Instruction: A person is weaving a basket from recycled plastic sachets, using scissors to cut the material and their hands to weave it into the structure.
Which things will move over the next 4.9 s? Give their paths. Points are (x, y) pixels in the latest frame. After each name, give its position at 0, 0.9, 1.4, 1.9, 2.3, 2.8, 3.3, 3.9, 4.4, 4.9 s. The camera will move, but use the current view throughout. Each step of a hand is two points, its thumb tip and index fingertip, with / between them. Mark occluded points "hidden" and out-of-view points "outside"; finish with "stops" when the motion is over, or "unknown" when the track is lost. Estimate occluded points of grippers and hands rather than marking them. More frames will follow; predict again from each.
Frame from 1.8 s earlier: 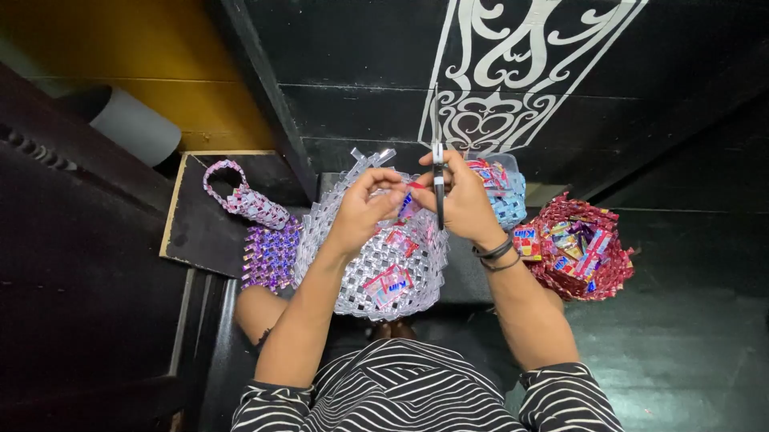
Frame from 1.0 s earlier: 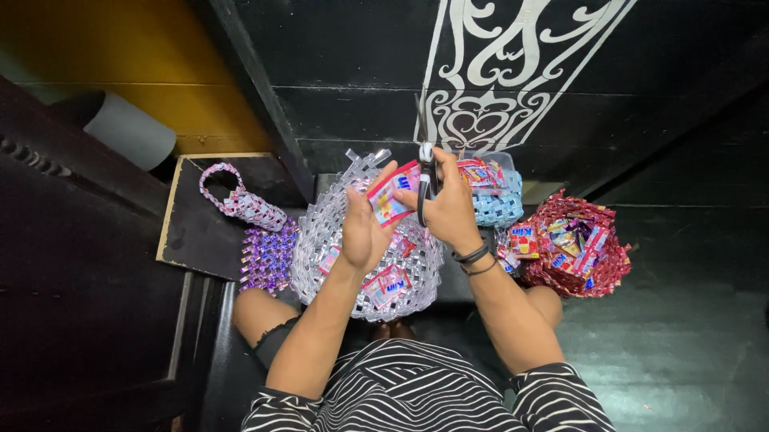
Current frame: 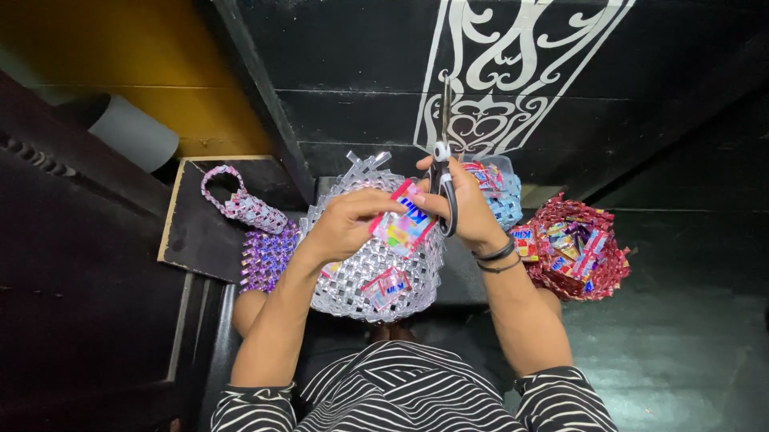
black and white scissors: (442, 157) (471, 177) (467, 172) (471, 172) (469, 165) (461, 165) stops
pink Klin sachet: (406, 216) (403, 182) (401, 187) (404, 185) (407, 187) (407, 190) stops
left hand: (384, 218)/(402, 210) (393, 201)/(389, 203) (391, 195)/(374, 177) (389, 190)/(383, 184) (390, 190)/(386, 184) (387, 189)/(384, 184) (390, 194)/(385, 185) (396, 200)/(393, 184) (398, 189)/(400, 185) (395, 185)/(395, 183)
right hand: (415, 199)/(423, 164) (425, 195)/(449, 173) (420, 189)/(447, 169) (421, 184)/(454, 164) (424, 187)/(449, 168) (422, 187)/(448, 165) (423, 186)/(447, 164) (420, 187)/(442, 165) (416, 194)/(439, 164) (418, 188)/(439, 165)

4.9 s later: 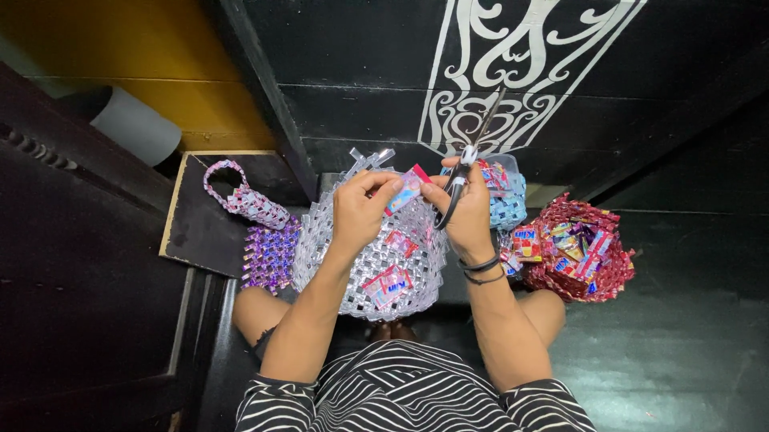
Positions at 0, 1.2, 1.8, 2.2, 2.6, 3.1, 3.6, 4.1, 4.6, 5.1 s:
black and white scissors: (466, 160) (449, 170) (436, 174) (425, 183) (461, 157) (466, 155) (460, 155) (443, 215) (464, 180) (474, 164)
pink Klin sachet: (406, 191) (410, 182) (402, 178) (400, 182) (409, 190) (416, 196) (412, 198) (382, 176) (416, 200) (415, 193)
left hand: (400, 183)/(400, 180) (401, 178)/(400, 176) (393, 174)/(392, 172) (389, 177)/(389, 173) (398, 188)/(398, 186) (419, 213)/(412, 209) (424, 220)/(415, 204) (396, 196)/(388, 181) (416, 225)/(409, 192) (405, 209)/(402, 205)
right hand: (423, 186)/(446, 163) (409, 194)/(432, 171) (401, 200)/(421, 178) (395, 209)/(413, 186) (421, 179)/(442, 160) (427, 176)/(449, 159) (420, 178)/(442, 160) (427, 247)/(426, 221) (427, 203)/(443, 184) (438, 192)/(455, 167)

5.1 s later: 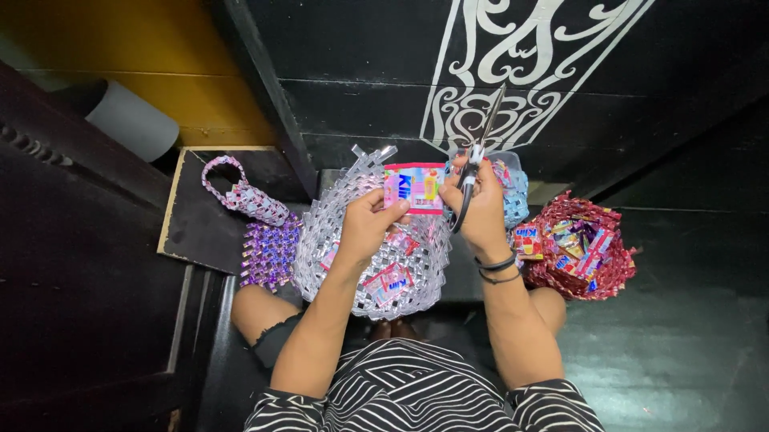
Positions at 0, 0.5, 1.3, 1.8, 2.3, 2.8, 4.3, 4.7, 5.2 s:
black and white scissors: (475, 158) (480, 149) (413, 228) (414, 226) (416, 225) (418, 226) (421, 226) stops
pink Klin sachet: (415, 188) (405, 169) (396, 158) (397, 157) (400, 159) (403, 160) (411, 169) (414, 172) (416, 177)
left hand: (405, 205)/(402, 200) (402, 189)/(390, 178) (394, 182)/(369, 159) (396, 180)/(373, 161) (399, 180)/(378, 161) (401, 180)/(381, 160) (407, 192)/(384, 163) (410, 194)/(387, 164) (413, 197)/(392, 169)
right hand: (438, 187)/(455, 162) (447, 173)/(463, 154) (400, 256)/(401, 236) (401, 251)/(400, 236) (403, 250)/(402, 236) (406, 252)/(405, 237) stops

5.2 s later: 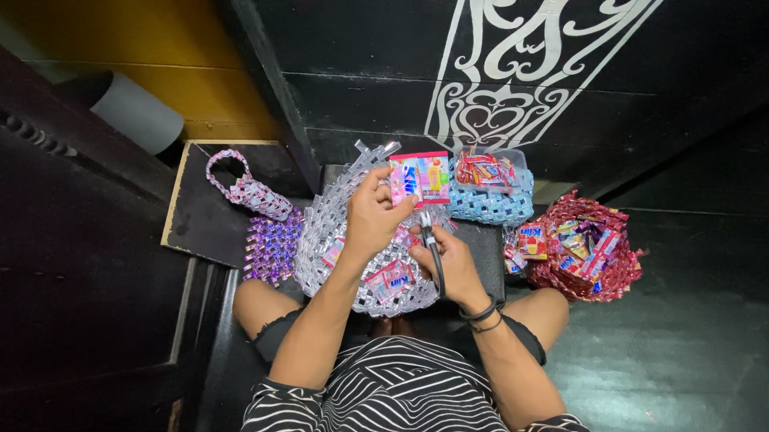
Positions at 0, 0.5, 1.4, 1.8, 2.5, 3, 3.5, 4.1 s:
black and white scissors: (427, 224) (426, 225) (423, 227) (422, 228) (470, 212) (468, 215) (483, 214) (466, 221)
pink Klin sachet: (419, 179) (421, 181) (416, 191) (415, 191) (380, 216) (373, 220) (373, 220) hidden
pink Klin sachet: (388, 280) (388, 280) (388, 280) (388, 280) (388, 280) (388, 280) (390, 281) (407, 267)
left hand: (417, 199)/(396, 170) (416, 201)/(396, 172) (416, 213)/(401, 187) (411, 214)/(397, 189) (376, 224)/(374, 223) (396, 255)/(397, 251) (381, 263)/(391, 254) (390, 241)/(396, 227)
right hand: (411, 251)/(411, 235) (411, 249)/(411, 235) (409, 253)/(409, 240) (406, 253)/(407, 240) (452, 233)/(449, 222) (449, 234)/(451, 222) (462, 234)/(470, 223) (439, 245)/(465, 223)

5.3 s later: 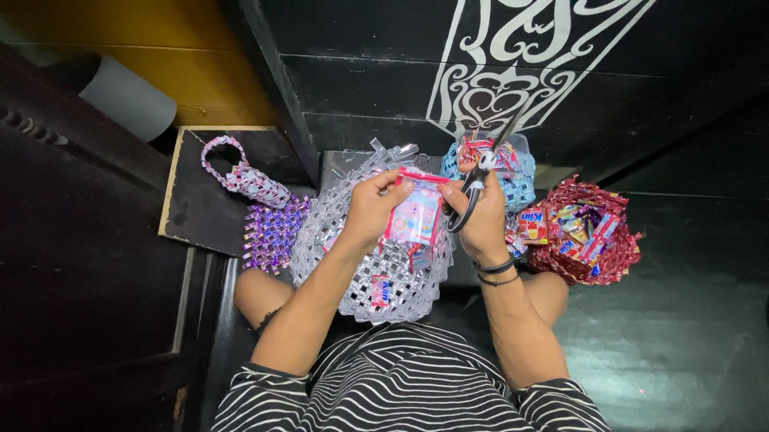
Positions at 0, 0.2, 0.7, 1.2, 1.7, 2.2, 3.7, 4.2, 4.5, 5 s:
black and white scissors: (484, 166) (486, 164) (480, 165) (488, 163) (505, 153) (472, 203) (447, 210) (447, 210) (447, 210) (453, 206)
pink Klin sachet: (416, 209) (416, 212) (410, 164) (427, 161) (438, 151) (438, 115) (433, 119) (435, 119) (436, 119) (448, 126)
left hand: (415, 188)/(412, 175) (418, 194)/(415, 178) (421, 180)/(427, 186) (426, 190)/(429, 197) (437, 178)/(404, 158) (431, 148)/(404, 139) (430, 158)/(401, 147) (431, 158)/(403, 148) (432, 160)/(404, 150) (440, 164)/(414, 156)
right hand: (443, 188)/(462, 168) (445, 188)/(464, 168) (460, 182)/(460, 172) (442, 191)/(465, 167) (456, 175)/(484, 153) (449, 229)/(456, 204) (429, 233)/(431, 213) (429, 235)/(431, 214) (429, 237)/(432, 214) (435, 230)/(437, 211)

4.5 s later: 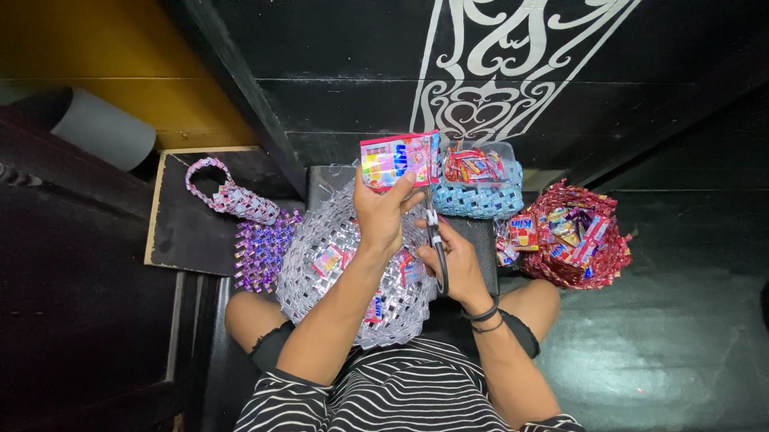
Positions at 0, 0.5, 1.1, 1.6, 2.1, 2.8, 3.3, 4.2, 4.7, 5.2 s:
black and white scissors: (433, 222) (438, 217) (447, 214) (469, 194) (486, 167) (529, 154) (469, 154) (473, 126) (442, 206) (434, 210)
pink Klin sachet: (400, 161) (409, 165) (420, 165) (445, 155) (464, 132) (465, 145) (421, 202) (416, 178) (392, 148) (394, 152)
left hand: (414, 173)/(385, 163) (422, 177)/(395, 169) (435, 181)/(409, 174) (456, 170)/(430, 156) (473, 145)/(452, 139) (473, 161)/(460, 152) (417, 194)/(415, 178) (428, 195)/(407, 179) (409, 162)/(387, 150) (412, 164)/(389, 153)
right hand: (416, 251)/(418, 226) (421, 243)/(422, 223) (427, 239)/(430, 221) (453, 209)/(452, 204) (472, 176)/(473, 182) (494, 173)/(504, 157) (444, 200)/(455, 157) (436, 163)/(454, 134) (427, 244)/(424, 215) (420, 243)/(416, 214)

